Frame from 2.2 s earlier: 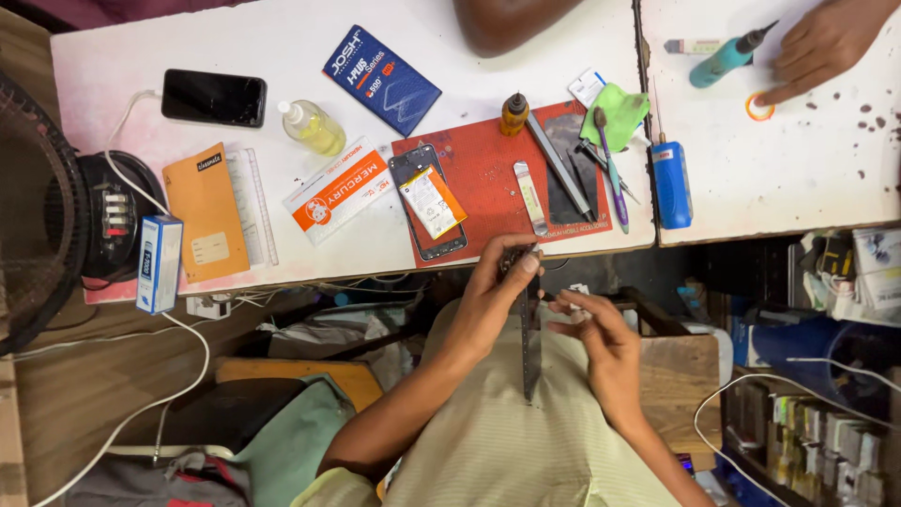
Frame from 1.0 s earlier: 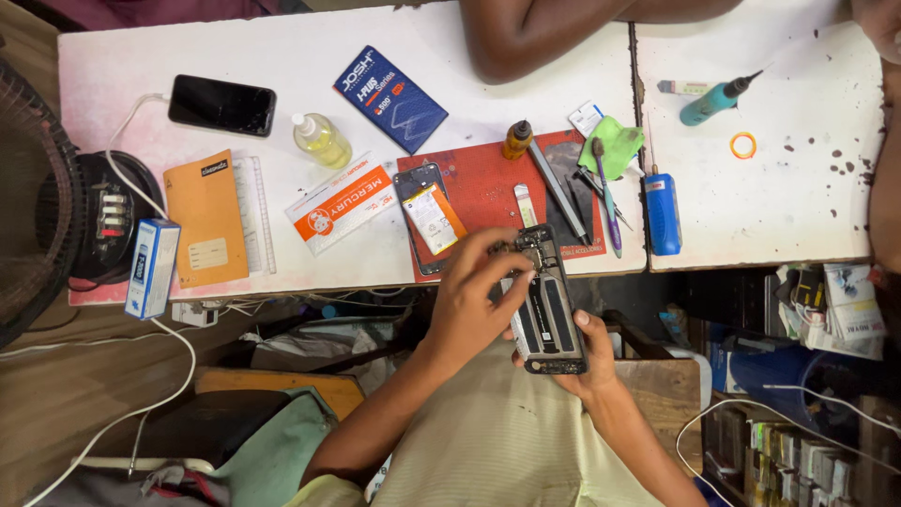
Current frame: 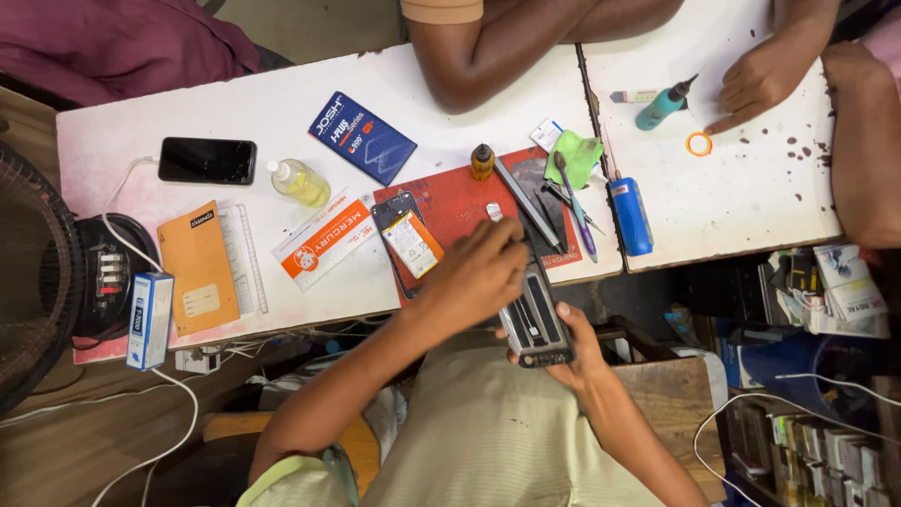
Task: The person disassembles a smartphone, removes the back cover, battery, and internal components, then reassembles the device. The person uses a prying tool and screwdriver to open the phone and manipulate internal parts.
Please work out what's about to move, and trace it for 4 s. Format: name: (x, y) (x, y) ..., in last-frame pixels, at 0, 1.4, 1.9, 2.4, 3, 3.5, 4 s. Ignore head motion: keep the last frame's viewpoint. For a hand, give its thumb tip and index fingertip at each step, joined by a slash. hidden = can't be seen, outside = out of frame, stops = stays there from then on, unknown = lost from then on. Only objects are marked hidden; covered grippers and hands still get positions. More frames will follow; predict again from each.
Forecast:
black smartphone display and frame: (531, 301) (459, 284) (457, 284) (466, 287) (475, 287) (478, 274) (452, 263)
small phone circuit board: hidden hidden hidden hidden hidden (435, 245) (411, 233)
left hand: (514, 272)/(512, 263) (431, 251)/(427, 251) (433, 249)/(428, 249) (441, 254)/(435, 251) (451, 259)/(445, 254) (457, 255)/(446, 228) (430, 240)/(413, 208)
right hand: (562, 300)/(512, 302) (482, 268)/(452, 278) (480, 267)/(451, 276) (487, 270)/(460, 278) (497, 272)/(467, 279) (501, 266)/(469, 268) (468, 257)/(445, 267)

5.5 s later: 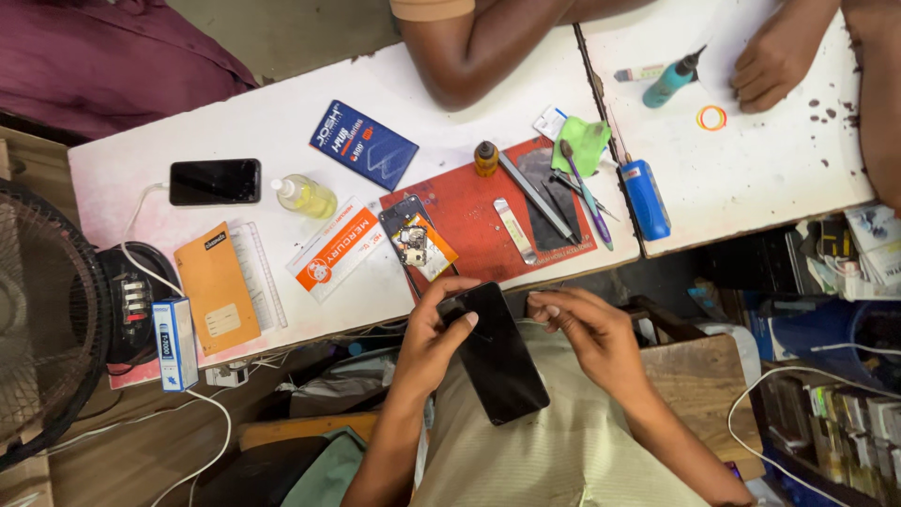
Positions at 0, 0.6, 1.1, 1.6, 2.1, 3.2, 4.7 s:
black smartphone display and frame: (493, 352) (497, 364) (512, 379) (512, 380) (512, 380) (510, 378) (498, 357)
teal squeeze bottle with black nozzle: (672, 82) (672, 82) (672, 82) (672, 82) (672, 82) (672, 82) (670, 220)
left hand: (474, 317)/(475, 288) (480, 327)/(469, 310) (489, 345)/(489, 310) (492, 346)/(491, 309) (493, 345)/(491, 306) (492, 343)/(491, 307) (459, 316)/(450, 284)
right hand: (550, 312)/(537, 291) (528, 331)/(526, 308) (536, 351)/(536, 332) (537, 350)/(539, 335) (537, 349)/(540, 335) (533, 351)/(532, 336) (651, 224)/(673, 203)

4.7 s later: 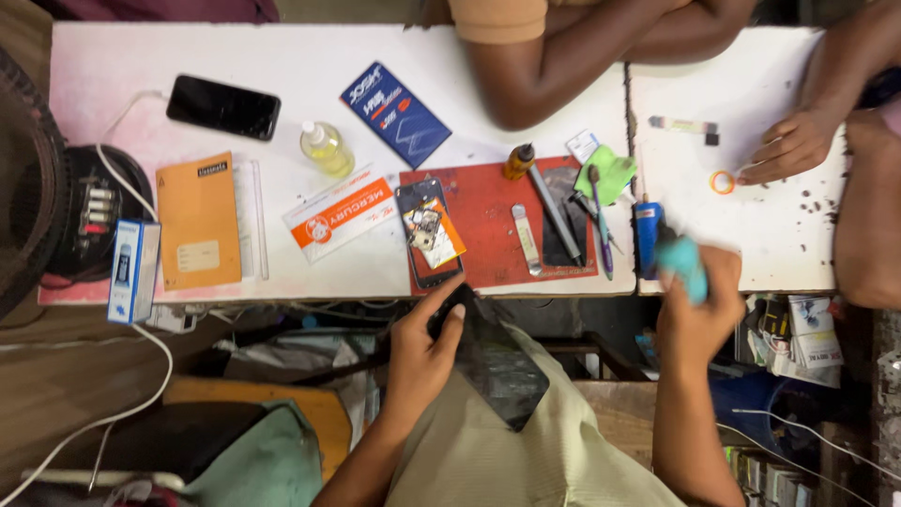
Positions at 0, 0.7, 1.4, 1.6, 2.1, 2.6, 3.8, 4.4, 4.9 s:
black smartphone display and frame: (490, 356) (505, 356) (504, 355) (505, 355) (506, 354) (505, 354) (457, 355) (483, 358) (485, 365)
teal squeeze bottle with black nozzle: (680, 263) (575, 375) (578, 376) (585, 375) (579, 373) (584, 373) (539, 195) stops
left hand: (460, 308)/(457, 275) (485, 312)/(488, 276) (485, 310)/(490, 275) (485, 311)/(491, 275) (486, 311)/(493, 275) (485, 310)/(492, 275) (440, 303)/(443, 279) (462, 314)/(464, 282) (467, 319)/(468, 288)
right hand: (657, 264)/(682, 249) (558, 389)/(593, 368) (560, 389)/(596, 369) (563, 388)/(602, 367) (559, 387)/(593, 365) (565, 386)/(605, 366) (543, 251)/(563, 231) (497, 325)/(498, 309) (500, 330)/(499, 314)

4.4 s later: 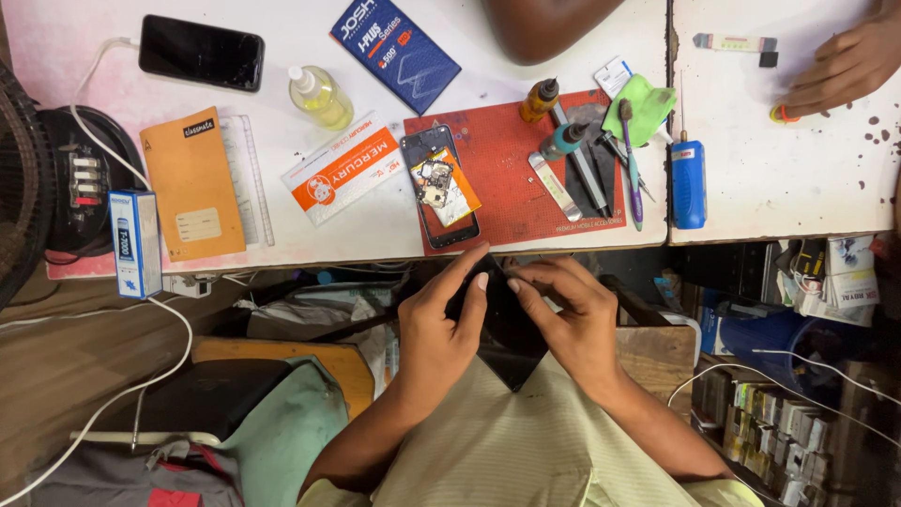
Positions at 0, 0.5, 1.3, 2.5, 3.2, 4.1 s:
left hand: (481, 278)/(481, 244) (486, 284)/(486, 250) (491, 288)/(494, 258) (489, 305)/(485, 270) stops
right hand: (518, 287)/(518, 270) (521, 291)/(520, 275) (527, 297)/(527, 285) (527, 309)/(530, 293) (528, 314)/(532, 299) (532, 313)/(534, 302)

